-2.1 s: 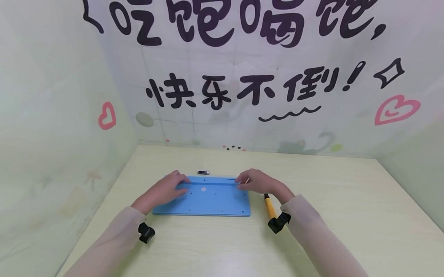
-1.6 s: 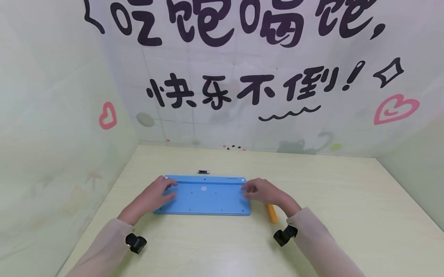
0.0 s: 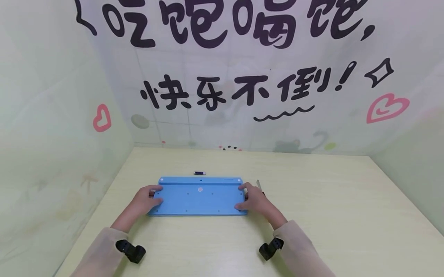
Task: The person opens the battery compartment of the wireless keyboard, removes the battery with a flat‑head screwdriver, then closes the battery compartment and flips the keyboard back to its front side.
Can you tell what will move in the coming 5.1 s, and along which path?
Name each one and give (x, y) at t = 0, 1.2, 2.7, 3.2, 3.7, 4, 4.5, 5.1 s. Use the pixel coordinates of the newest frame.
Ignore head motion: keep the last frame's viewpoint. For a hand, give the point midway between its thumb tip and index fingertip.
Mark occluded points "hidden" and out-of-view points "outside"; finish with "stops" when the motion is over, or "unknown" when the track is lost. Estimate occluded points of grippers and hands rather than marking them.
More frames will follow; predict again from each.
blue wireless keyboard: (199, 196) (200, 192) (198, 181) (196, 179) (194, 177) (191, 176) (189, 175) (195, 169)
left hand: (161, 195) (159, 191) (156, 172) (153, 165) (150, 162) (148, 160) (150, 159) (171, 152)
right hand: (238, 198) (242, 191) (239, 183) (234, 182) (232, 182) (227, 185) (209, 195) (206, 187)

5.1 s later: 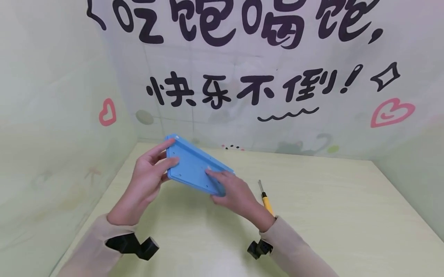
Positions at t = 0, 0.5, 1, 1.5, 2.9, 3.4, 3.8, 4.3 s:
blue wireless keyboard: (199, 166) (208, 158) (224, 154) (233, 151) (240, 148) (239, 149) (232, 149) (225, 150)
left hand: (176, 148) (202, 135) (226, 118) (234, 123) (197, 173) (194, 175) (189, 178) (181, 177)
right hand: (209, 184) (219, 172) (230, 166) (233, 169) (242, 157) (242, 157) (239, 155) (249, 152)

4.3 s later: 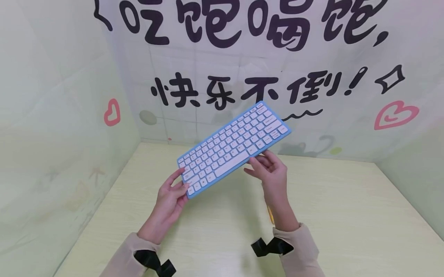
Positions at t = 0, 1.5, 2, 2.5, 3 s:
blue wireless keyboard: (230, 151) (210, 183) (208, 197) stops
left hand: (185, 177) (163, 181) (163, 193) stops
right hand: (254, 154) (258, 183) (254, 200) (252, 202) (250, 201)

